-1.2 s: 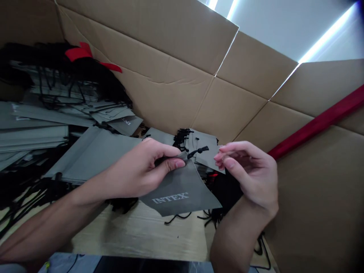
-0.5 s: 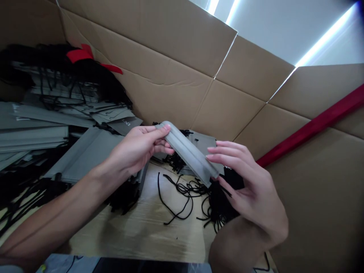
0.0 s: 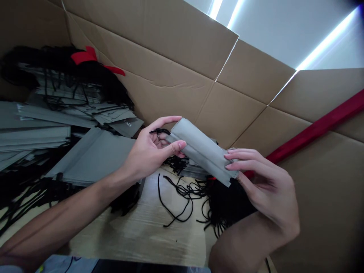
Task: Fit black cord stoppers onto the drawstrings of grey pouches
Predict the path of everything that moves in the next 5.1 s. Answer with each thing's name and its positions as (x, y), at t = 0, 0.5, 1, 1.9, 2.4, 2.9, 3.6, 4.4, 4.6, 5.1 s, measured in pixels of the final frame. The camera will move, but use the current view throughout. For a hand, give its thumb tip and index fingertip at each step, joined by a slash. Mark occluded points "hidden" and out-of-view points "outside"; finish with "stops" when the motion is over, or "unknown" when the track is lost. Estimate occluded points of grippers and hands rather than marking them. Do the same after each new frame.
grey drawstring pouch: (201, 151) (213, 161) (199, 204) (189, 186) (185, 194) (184, 192) (179, 203) (183, 195) (183, 198) (185, 190)
left hand: (191, 144)/(181, 120) (192, 143)/(186, 124) (205, 175)/(204, 156) (192, 168)/(197, 168) (187, 175)/(197, 178) (184, 174)/(183, 180) (185, 172)/(183, 176) (183, 179)/(181, 190) (183, 176)/(183, 184) (185, 175)/(187, 173)
right hand: (234, 169)/(228, 171) (247, 174)/(245, 174) (207, 170)/(208, 179) (203, 166)/(198, 169) (199, 169)/(196, 173) (196, 170)/(191, 175) (190, 175)/(190, 173) (197, 174)/(191, 179) (194, 178)/(193, 179) (197, 171)/(194, 169)

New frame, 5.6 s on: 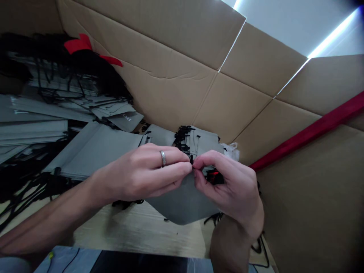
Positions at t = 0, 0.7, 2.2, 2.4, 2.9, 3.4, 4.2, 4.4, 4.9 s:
grey drawstring pouch: (182, 199) (186, 194) (175, 214) (183, 189) (182, 197) (176, 199) (167, 218) (166, 214) (151, 226)
left hand: (185, 172)/(187, 175) (185, 176)/(184, 180) (192, 169)/(192, 164) (202, 167)/(203, 162) (198, 168)/(194, 175) (197, 169)/(190, 177) (189, 178)/(190, 189) (190, 173)/(187, 185) (188, 172)/(182, 185)
right hand: (200, 166)/(196, 174) (201, 172)/(198, 177) (202, 168)/(203, 167) (204, 167)/(207, 166) (202, 164)/(203, 167) (207, 163)/(206, 165) (199, 183)/(200, 181) (192, 183)/(195, 176) (195, 182)/(199, 177)

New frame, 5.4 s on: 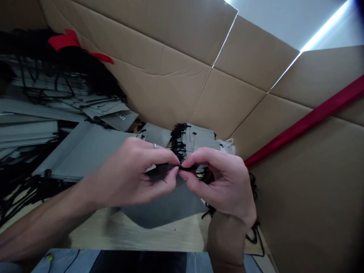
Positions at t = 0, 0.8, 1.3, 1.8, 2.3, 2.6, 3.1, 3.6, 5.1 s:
grey drawstring pouch: (162, 205) (156, 224) (152, 228) (159, 205) (160, 202) (161, 191) (167, 190) (161, 205) (148, 208)
left hand: (176, 166)/(179, 171) (180, 167)/(190, 179) (182, 172)/(187, 186) (178, 156)/(184, 165) (179, 157)/(184, 167) (178, 151)/(182, 160) (178, 155)/(181, 163) (178, 155)/(178, 166) (179, 156)/(176, 172)
right hand: (180, 172)/(183, 170) (189, 175)/(196, 169) (194, 183)/(199, 166) (193, 162)/(196, 165) (199, 157)/(204, 165) (198, 157)/(202, 160) (190, 146)/(207, 172) (209, 141)/(205, 166) (181, 168)/(185, 171)

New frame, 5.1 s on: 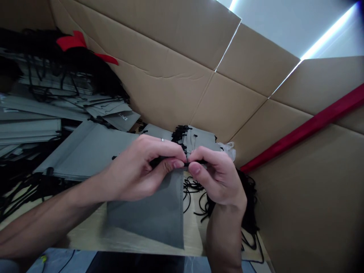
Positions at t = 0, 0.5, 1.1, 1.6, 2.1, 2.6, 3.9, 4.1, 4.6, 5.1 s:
grey drawstring pouch: (151, 209) (150, 223) (165, 199) (173, 187) (163, 222) (168, 205) (182, 187) (177, 194) (173, 192) (171, 190)
left hand: (183, 158)/(179, 174) (184, 169)/(179, 185) (178, 157)/(182, 169) (191, 165)/(196, 158) (180, 173)/(183, 170) (190, 163)/(189, 171) (189, 159)/(185, 169) (189, 159)/(185, 170) (191, 156)/(183, 167) (190, 157)/(188, 162)
right hand: (184, 170)/(188, 174) (192, 173)/(191, 177) (200, 149)/(204, 173) (188, 156)/(193, 173) (182, 162)/(189, 181) (206, 151)/(197, 166) (197, 161)/(199, 150) (192, 159)/(196, 154) (207, 143)/(200, 144) (194, 145)/(200, 163)

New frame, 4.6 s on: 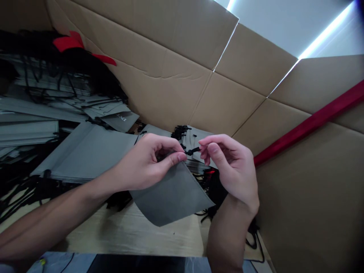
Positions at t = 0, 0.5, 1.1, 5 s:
grey drawstring pouch: (172, 193) (171, 191) (179, 124) (118, 100)
left hand: (189, 157)/(183, 167) (189, 157)/(187, 162) (180, 137)/(165, 150) (91, 86)/(70, 104)
right hand: (206, 143)/(199, 144) (193, 145)/(199, 163) (190, 140)/(196, 140) (150, 125)/(149, 125)

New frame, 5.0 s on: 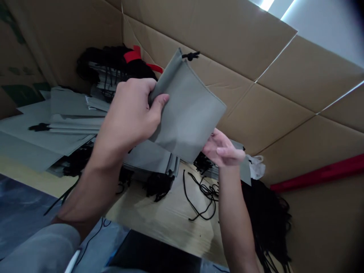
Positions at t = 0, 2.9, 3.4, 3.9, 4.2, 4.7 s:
stack of grey pouches with knotted cords: (151, 158) (151, 158) (151, 158) (150, 155) (157, 156) (160, 157)
left hand: (169, 98)/(156, 111) (101, 173)/(97, 165) (112, 160)/(108, 155) (123, 156)/(121, 155) (131, 157)/(129, 157) (125, 158)/(124, 150)
right hand: (207, 134)/(197, 131) (198, 137)/(192, 137) (183, 146)/(184, 148) unknown

